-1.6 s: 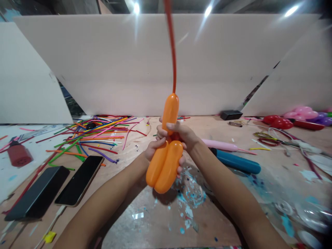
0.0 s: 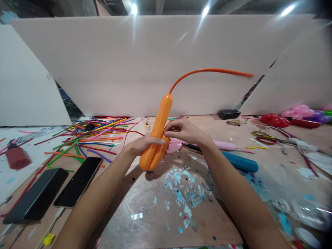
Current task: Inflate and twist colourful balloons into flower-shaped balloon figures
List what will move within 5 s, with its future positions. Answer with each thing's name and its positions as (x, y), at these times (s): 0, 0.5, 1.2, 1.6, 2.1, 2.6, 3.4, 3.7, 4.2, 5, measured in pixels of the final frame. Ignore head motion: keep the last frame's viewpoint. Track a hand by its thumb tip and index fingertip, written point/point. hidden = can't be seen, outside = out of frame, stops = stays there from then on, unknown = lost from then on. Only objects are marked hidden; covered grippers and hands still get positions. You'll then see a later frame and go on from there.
long orange balloon: (157, 137) (149, 153) (143, 129) (133, 122) (134, 109) (132, 104) (137, 99) (137, 111) (134, 106) (130, 108)
left hand: (165, 141)/(170, 142) (157, 160)/(160, 161) (151, 122)/(151, 117) (126, 109)/(125, 110) (150, 116)/(147, 122) (152, 119)/(151, 124) (165, 132)/(158, 129) (160, 133)/(160, 128) (164, 135)/(160, 135) (152, 121)/(146, 125)
right hand: (165, 133)/(163, 133) (160, 148)/(161, 151) (167, 119)/(175, 101) (160, 137)/(160, 142) (156, 137)/(152, 150) (156, 137)/(155, 150) (159, 138)/(160, 143) (164, 132)/(159, 143) (161, 137)/(160, 143) (162, 141)/(164, 137)

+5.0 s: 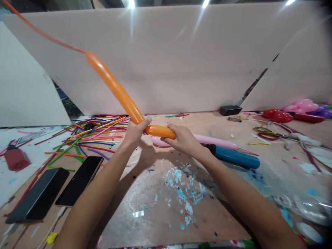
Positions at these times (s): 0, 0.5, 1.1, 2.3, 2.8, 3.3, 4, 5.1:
long orange balloon: (129, 105) (147, 113) (153, 115) (149, 122) (129, 124) (137, 123) (121, 117) (150, 117)
left hand: (152, 119)/(146, 123) (164, 129)/(163, 126) (163, 133)/(169, 122) (156, 132)/(159, 134) (128, 110)/(127, 114) (149, 119)/(146, 121) (146, 120)/(143, 125) (151, 121)/(161, 118)
right hand: (162, 139)/(165, 134) (171, 120)/(170, 120) (168, 137)/(169, 124) (163, 143)/(163, 134) (161, 131)/(157, 145) (158, 136)/(155, 148) (155, 142)/(157, 132) (160, 136)/(157, 129)

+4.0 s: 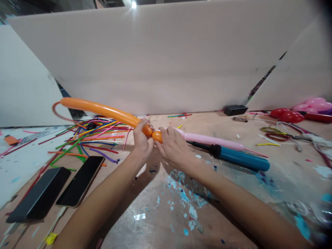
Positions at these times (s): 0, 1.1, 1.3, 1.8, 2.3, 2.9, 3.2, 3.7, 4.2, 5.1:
long orange balloon: (122, 116) (152, 116) (153, 119) (127, 102) (120, 111) (132, 108) (128, 109) (144, 112) (152, 119) (155, 142)
left hand: (147, 119)/(144, 124) (153, 120)/(163, 117) (157, 125)/(168, 121) (160, 123)/(156, 121) (154, 120)/(147, 120) (165, 128)/(159, 128) (162, 124)/(156, 129) (152, 118)/(151, 121) (150, 119)/(160, 124) (158, 152)/(160, 151)
right hand: (157, 142)/(159, 132) (162, 136)/(159, 128) (162, 136)/(160, 128) (173, 124)/(175, 121) (168, 128)/(166, 141) (163, 137)/(159, 148) (161, 140)/(161, 145) (162, 132)/(159, 125) (161, 139)/(154, 139) (162, 146)/(161, 139)

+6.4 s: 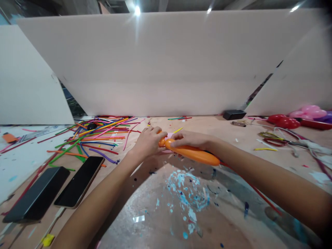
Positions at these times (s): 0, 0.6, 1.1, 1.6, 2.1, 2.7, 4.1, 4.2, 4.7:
long orange balloon: (179, 149) (164, 117) (163, 120) (156, 150) (180, 144) (160, 109) (161, 118) (161, 119) (163, 121)
left hand: (167, 147)/(166, 138) (163, 126)/(166, 124) (162, 125)/(168, 128) (161, 139)/(166, 150) (158, 139)/(167, 131) (163, 119)/(156, 113) (165, 125)/(163, 124) (166, 127)/(164, 127) (163, 129)/(164, 127)
right hand: (171, 146)/(170, 148) (170, 123)/(167, 126) (161, 132)/(157, 132) (164, 145)/(158, 141) (168, 138)/(169, 142) (159, 129)/(156, 130) (166, 126)/(165, 126) (167, 126)/(164, 126) (177, 113)/(170, 113)

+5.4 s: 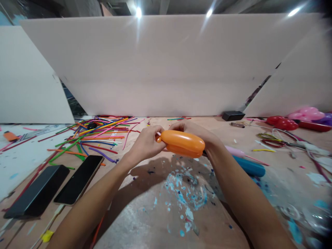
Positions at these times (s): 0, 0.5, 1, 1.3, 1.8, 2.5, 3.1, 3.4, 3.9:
long orange balloon: (175, 142) (161, 123) (141, 125) (147, 127) (162, 126) (156, 125) (141, 119) (140, 121) (153, 128)
left hand: (165, 141)/(165, 141) (164, 125)/(163, 123) (141, 111)/(135, 108) (146, 118)/(141, 113) (167, 139)/(155, 115) (160, 129)/(143, 103) (154, 122)/(151, 120) (155, 126)/(151, 122) (168, 130)/(167, 126)
right hand: (172, 143)/(169, 141) (162, 126)/(163, 127) (153, 141)/(153, 136) (175, 123)/(157, 122) (166, 121)/(169, 120) (175, 115)/(176, 115) (165, 123)/(163, 124) (163, 121)/(162, 124) (179, 115)/(182, 117)

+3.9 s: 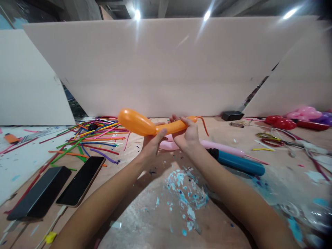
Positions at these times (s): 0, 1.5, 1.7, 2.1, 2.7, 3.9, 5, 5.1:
long orange balloon: (155, 129) (171, 146) (170, 146) (164, 140) (164, 136) (162, 151) (158, 152) (159, 152)
left hand: (170, 130)/(168, 126) (180, 139)/(175, 159) (180, 139)/(175, 158) (173, 143)/(171, 139) (172, 135)/(170, 141) (169, 136)/(173, 141) (166, 129)/(172, 137) (167, 129)/(173, 138)
right hand: (180, 115)/(183, 118) (183, 107)/(175, 124) (183, 108)/(174, 123) (178, 112)/(176, 113) (168, 128)/(169, 128) (171, 129)/(165, 122) (175, 119)/(166, 121) (175, 118)/(169, 119)

